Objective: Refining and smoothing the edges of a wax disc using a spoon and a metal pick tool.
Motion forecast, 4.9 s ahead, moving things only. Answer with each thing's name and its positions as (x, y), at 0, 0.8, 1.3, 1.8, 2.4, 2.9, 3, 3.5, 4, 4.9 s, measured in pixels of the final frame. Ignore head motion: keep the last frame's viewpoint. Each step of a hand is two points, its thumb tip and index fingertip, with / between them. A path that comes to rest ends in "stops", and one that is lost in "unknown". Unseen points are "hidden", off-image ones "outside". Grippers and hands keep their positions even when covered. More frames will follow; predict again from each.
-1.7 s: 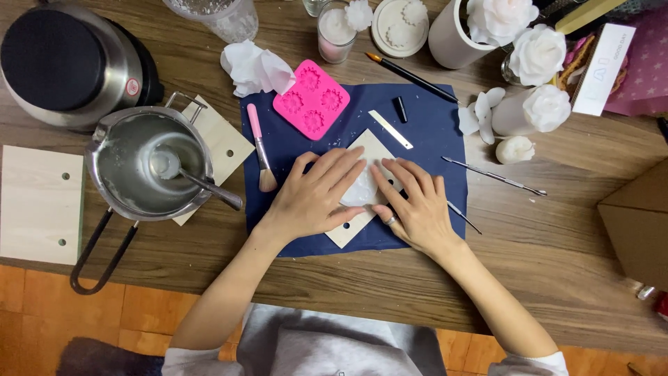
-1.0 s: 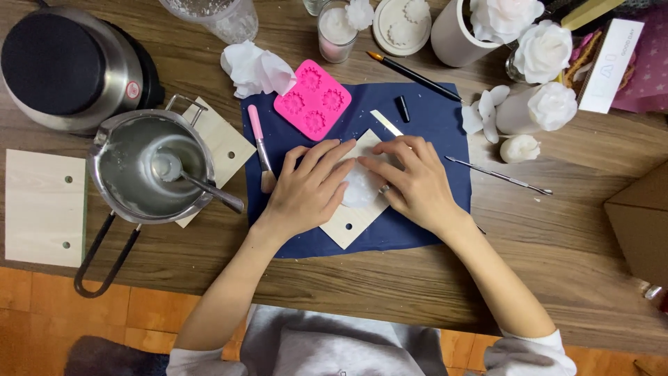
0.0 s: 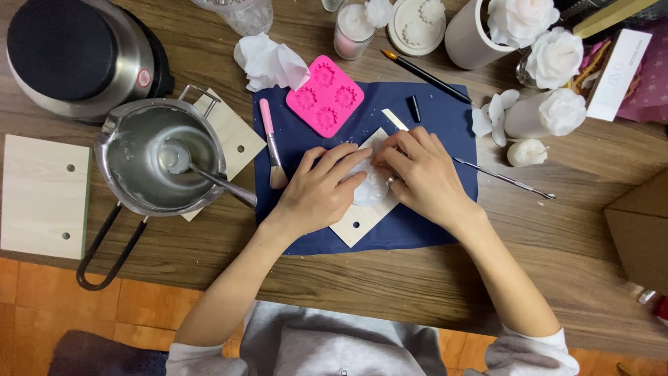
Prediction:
left hand: (348, 178)/(362, 174) (356, 178)/(368, 167) (355, 177)/(368, 170) (354, 177)/(368, 173) (355, 176)/(368, 172) (353, 174)/(368, 170) (354, 175)/(368, 171) (352, 176)/(366, 170) (349, 171)/(364, 165) (364, 193)/(376, 177)
right hand: (387, 167)/(384, 165) (387, 167)/(387, 164) (388, 170)/(385, 170) (390, 172)/(384, 168) (379, 165)/(380, 161) (373, 164)/(375, 161) (375, 163)/(376, 162) (380, 164)/(385, 164) (387, 164)/(386, 161) (190, 163)/(194, 165)

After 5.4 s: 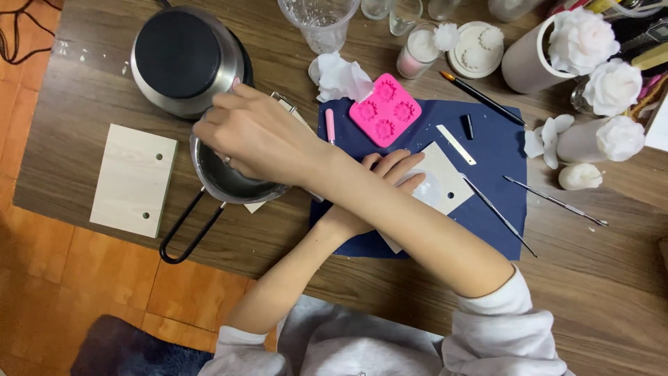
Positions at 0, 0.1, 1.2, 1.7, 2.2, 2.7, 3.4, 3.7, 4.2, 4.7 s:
left hand: (409, 192)/(422, 181) (410, 191)/(424, 180) (407, 177)/(419, 165) (410, 196)/(420, 170) (412, 194)/(417, 171) (415, 194)/(421, 171) (410, 186)/(414, 167) (410, 188)/(414, 169) (412, 188)/(417, 168) (420, 200)/(433, 178)
right hand: (224, 152)/(219, 143) (220, 148)/(212, 143) (457, 189)/(454, 189) (452, 191)/(445, 191) (452, 192)/(446, 194) (447, 191)/(445, 193) (451, 190)/(445, 192) (449, 192)/(443, 191) (450, 196)/(444, 194) (438, 206)/(444, 190)

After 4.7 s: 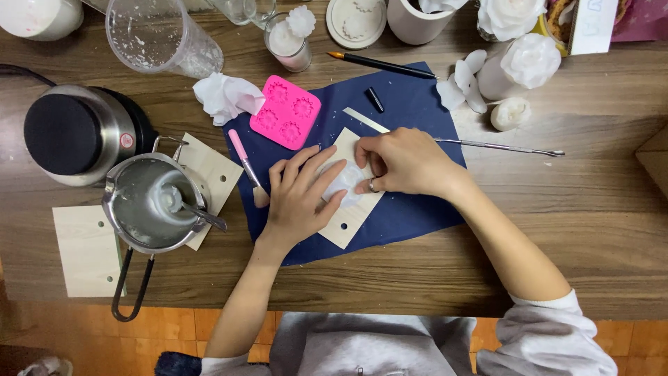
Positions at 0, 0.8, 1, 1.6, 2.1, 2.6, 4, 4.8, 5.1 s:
round translucent white wax disc mold: (343, 184) (342, 182) (344, 183) (343, 183) (327, 176) (329, 154) (336, 161) (331, 173) (330, 174)
left hand: (346, 189)/(348, 164) (332, 179)/(324, 146) (355, 211)/(354, 164) (352, 202)/(349, 161) (340, 198)/(327, 155) (319, 177)/(320, 173) (316, 170)/(329, 183) (320, 181)/(319, 174) (321, 174)/(320, 187)
right hand: (364, 190)/(367, 172) (362, 194)/(368, 169) (365, 197)/(367, 169) (366, 198)/(366, 168) (347, 184)/(343, 177) (346, 163)/(341, 154) (336, 160)/(338, 160) (331, 183)/(329, 173) (331, 181)/(329, 175)

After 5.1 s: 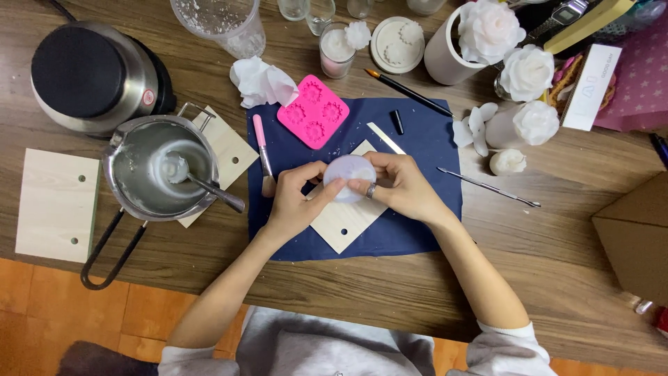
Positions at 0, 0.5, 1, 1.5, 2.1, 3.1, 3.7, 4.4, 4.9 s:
round translucent white wax disc mold: (350, 179) (338, 177) (338, 180) (342, 189) (338, 187) (338, 184) stops
left hand: (342, 177)/(336, 189) (335, 176)/(333, 181) (338, 174)/(328, 191) (343, 181)/(347, 178) (336, 176)/(337, 178) stops
right hand: (349, 185)/(347, 179) (353, 178)/(347, 170) (352, 179)/(347, 173) (354, 183)/(351, 178) (354, 176)/(350, 173) (356, 174)/(359, 174) (357, 171)/(356, 173) (361, 175)/(359, 180) (355, 175)/(357, 178)

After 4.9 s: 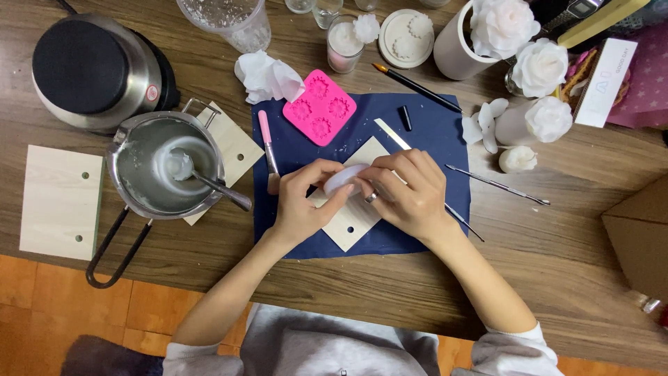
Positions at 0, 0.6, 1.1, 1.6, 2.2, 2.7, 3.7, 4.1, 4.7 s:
round translucent white wax disc mold: (347, 180) (336, 185) (334, 185) (334, 186) (335, 191) (335, 193) (345, 188) (343, 196) (343, 181)
left hand: (350, 187)/(344, 173) (347, 179)/(345, 171) (347, 181)/(346, 173) (348, 182)/(346, 175) (344, 178)/(349, 182) (344, 175)/(350, 184) (347, 181)/(353, 178) (348, 185)/(355, 186) (338, 174)/(341, 177)
right hand: (362, 174)/(364, 176) (359, 173)/(362, 174) (364, 175)/(362, 175) (373, 178)/(366, 178) (373, 177)/(371, 179) (360, 178)/(365, 171) (366, 173)/(368, 174) (375, 168)/(378, 169) (160, 173)/(132, 162)

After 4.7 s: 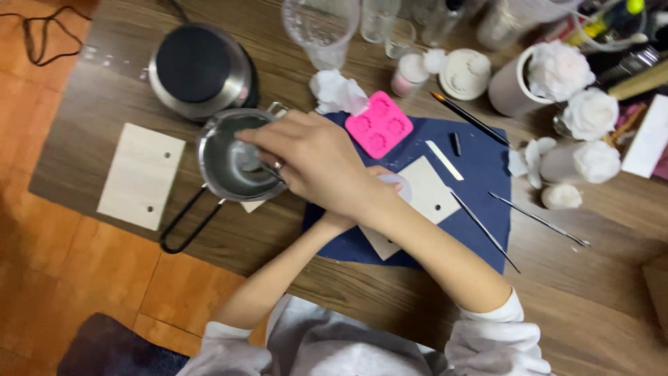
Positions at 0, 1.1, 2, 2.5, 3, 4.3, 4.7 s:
round translucent white wax disc mold: (392, 189) (394, 187) (397, 197) (399, 202) (406, 200) (390, 197) (395, 186)
steel melting pot with black handle and spoon: (244, 155) (244, 155) (244, 155) (246, 153) (250, 149) (160, 49) (162, 49)
left hand: (389, 182)/(391, 186) (381, 176)/(383, 177) (376, 174)/(372, 172) (390, 184)/(397, 188) (407, 186)/(405, 187) (395, 188)/(390, 193) (389, 173)/(391, 173)
right hand: (262, 150)/(244, 137) (406, 168)/(400, 165) (336, 157)/(329, 137) (282, 145)/(272, 97) (294, 140)/(272, 82) (205, 20)/outside (439, 130)/(443, 147)

